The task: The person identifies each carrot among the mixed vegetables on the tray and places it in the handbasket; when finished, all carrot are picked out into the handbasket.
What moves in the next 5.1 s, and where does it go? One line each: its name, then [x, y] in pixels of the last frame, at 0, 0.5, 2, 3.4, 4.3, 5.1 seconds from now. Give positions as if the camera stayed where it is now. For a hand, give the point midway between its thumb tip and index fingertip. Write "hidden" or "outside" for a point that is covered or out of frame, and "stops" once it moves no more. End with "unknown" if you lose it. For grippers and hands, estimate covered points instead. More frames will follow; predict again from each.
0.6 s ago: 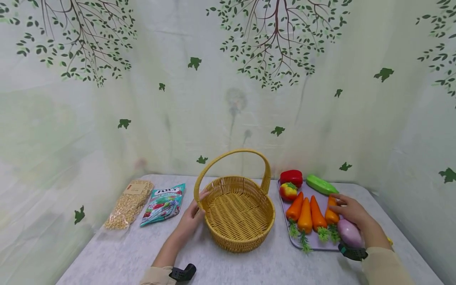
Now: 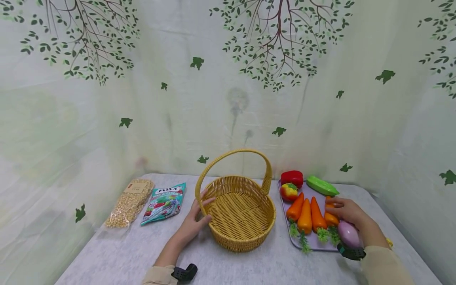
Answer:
orange carrot with green leaves: [331, 212] [332, 210] [316, 188] [253, 200] [227, 206] [223, 216]
right hand: [318, 204] [320, 203] [305, 185] [245, 199] [217, 207] [217, 218]

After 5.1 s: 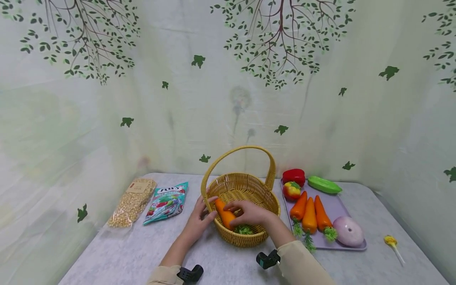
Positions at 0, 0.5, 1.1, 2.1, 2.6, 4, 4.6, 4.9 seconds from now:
right hand: [220, 217] [220, 216] [221, 213] [246, 191] [284, 188] [304, 205] [307, 209] [308, 204]

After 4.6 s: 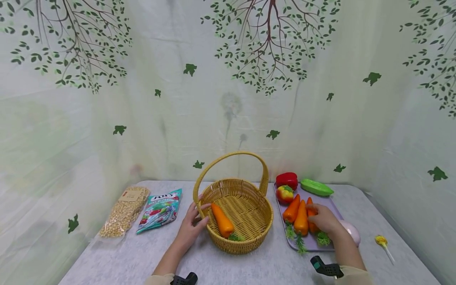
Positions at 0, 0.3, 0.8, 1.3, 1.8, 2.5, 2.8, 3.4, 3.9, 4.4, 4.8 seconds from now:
orange carrot with green leaves: [312, 216] [310, 210] [309, 211] [308, 207] [296, 208] [286, 209] [280, 212] [266, 215] [250, 213] [236, 211] [230, 214]
right hand: [300, 212] [301, 207] [300, 206] [297, 200] [285, 201] [275, 206] [270, 210] [257, 212] [241, 213] [228, 211] [223, 214]

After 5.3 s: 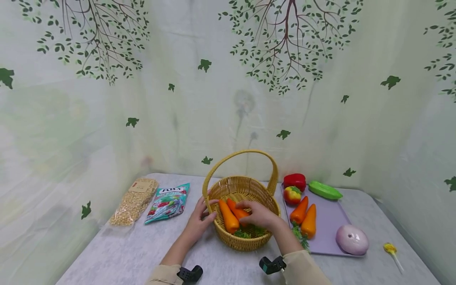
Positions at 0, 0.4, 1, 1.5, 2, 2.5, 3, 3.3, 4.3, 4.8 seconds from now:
orange carrot with green leaves: [309, 222] [309, 222] [309, 222] [309, 222] [309, 222] [309, 222] [309, 222] [316, 222] [316, 218] [315, 207]
right hand: [230, 214] [231, 209] [242, 199] [250, 201] [273, 196] [297, 200] [298, 211] [297, 216] [298, 217] [302, 209]

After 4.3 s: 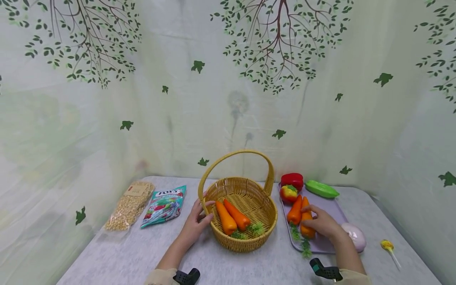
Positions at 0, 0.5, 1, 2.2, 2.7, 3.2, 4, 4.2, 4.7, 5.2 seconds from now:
orange carrot with green leaves: [307, 219] [306, 208] [296, 201] [283, 210] [270, 211] [256, 205] [226, 212] stops
right hand: [295, 217] [298, 208] [291, 203] [280, 210] [270, 208] [254, 206] [225, 214] [221, 212] [217, 215] [216, 219]

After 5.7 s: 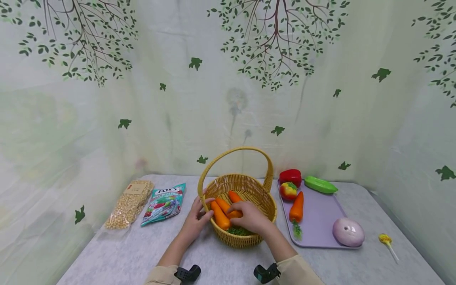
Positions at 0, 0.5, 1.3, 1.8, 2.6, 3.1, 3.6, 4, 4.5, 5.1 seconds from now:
right hand: [222, 217] [224, 205] [233, 208] [252, 204] [283, 194] [289, 200] [286, 207] [285, 209] [289, 209] [297, 203]

